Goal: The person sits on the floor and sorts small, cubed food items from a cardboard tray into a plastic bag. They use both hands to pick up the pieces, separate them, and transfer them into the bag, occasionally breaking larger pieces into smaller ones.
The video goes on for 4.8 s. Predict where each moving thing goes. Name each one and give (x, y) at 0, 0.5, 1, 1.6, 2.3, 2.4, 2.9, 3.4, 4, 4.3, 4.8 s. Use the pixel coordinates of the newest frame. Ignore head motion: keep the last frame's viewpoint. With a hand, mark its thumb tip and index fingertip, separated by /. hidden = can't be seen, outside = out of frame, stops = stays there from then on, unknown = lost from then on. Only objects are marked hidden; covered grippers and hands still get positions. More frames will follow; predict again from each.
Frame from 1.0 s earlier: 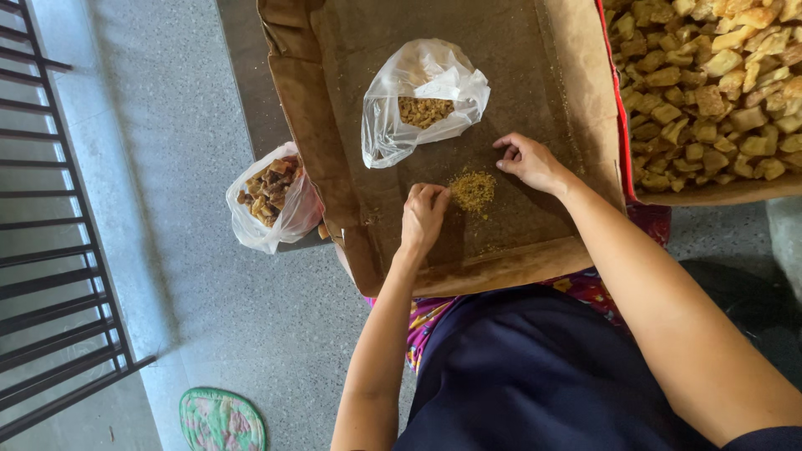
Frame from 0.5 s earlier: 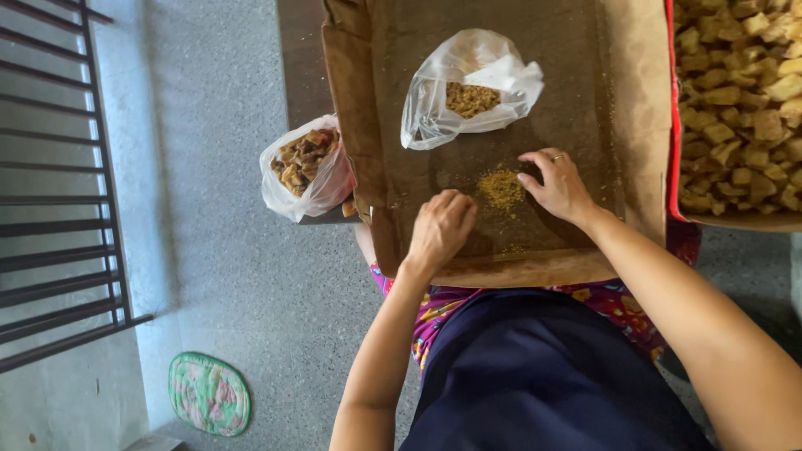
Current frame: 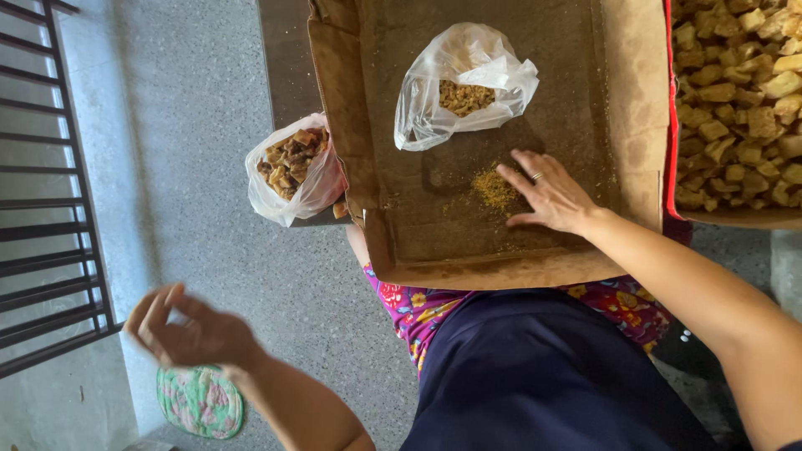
white plastic bag of fine crumbs: (464, 90) (464, 90) (464, 90) (491, 83) (481, 79) (480, 81) (476, 90) (474, 94) (479, 96) (474, 96) (466, 82)
small pile of golden food crumbs: (493, 188) (493, 188) (497, 174) (456, 91) hidden hidden hidden hidden hidden hidden hidden
left hand: (172, 295)/(173, 295) (231, 291)/(212, 294) (432, 117)/(423, 104) (438, 130)/(423, 57) (429, 143)/(411, 82) (423, 148)/(408, 93) (421, 150)/(415, 97) (423, 161)/(414, 111) (426, 165)/(422, 109) (431, 162)/(444, 128) (418, 126)/(409, 79)
right hand: (507, 223)/(502, 164) (473, 195)/(479, 184) (481, 173)/(487, 175) (440, 64)/(441, 74) (498, 115)/(491, 113) (491, 157)/(485, 152) (523, 193)/(506, 182) (519, 194)/(513, 167) (523, 202)/(511, 193) (517, 187)/(509, 180) (482, 65)/(472, 73)

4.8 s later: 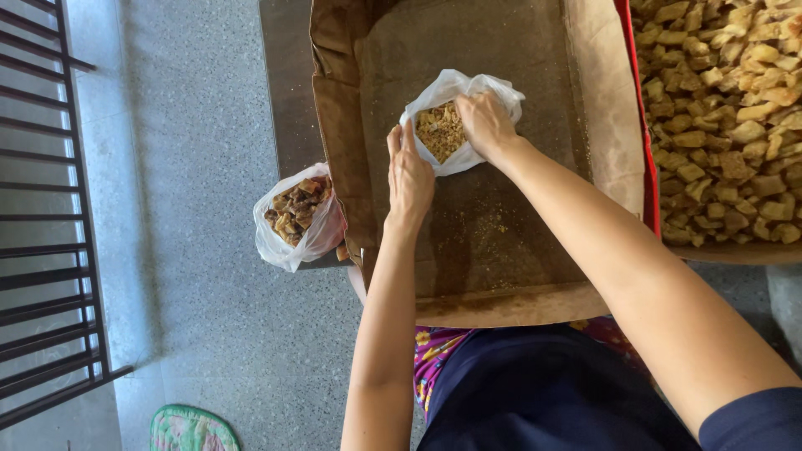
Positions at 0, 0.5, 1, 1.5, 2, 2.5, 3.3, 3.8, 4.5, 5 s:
white plastic bag of fine crumbs: (456, 123) (457, 118) (455, 116) (458, 117) (458, 127) (474, 133) (269, 54) (268, 114) (260, 129) (260, 129)
left hand: (414, 162)/(404, 120) (420, 157)/(406, 112) (461, 149)/(454, 133) (450, 152)/(445, 148) (430, 143)/(426, 141) (437, 132)/(432, 143) (134, 55)/(172, 69) (227, 146)/(244, 156) (393, 182)/(421, 182) (435, 207)/(448, 220)
right hand: (470, 108)/(462, 114) (440, 119)/(443, 123) (469, 132)/(462, 130) (473, 130)/(466, 128) (450, 107)/(458, 108) (528, 118)/(526, 70) outside/(288, 1) (280, 66)/(268, 52) (503, 186)/(499, 172) (597, 170)/(592, 166)

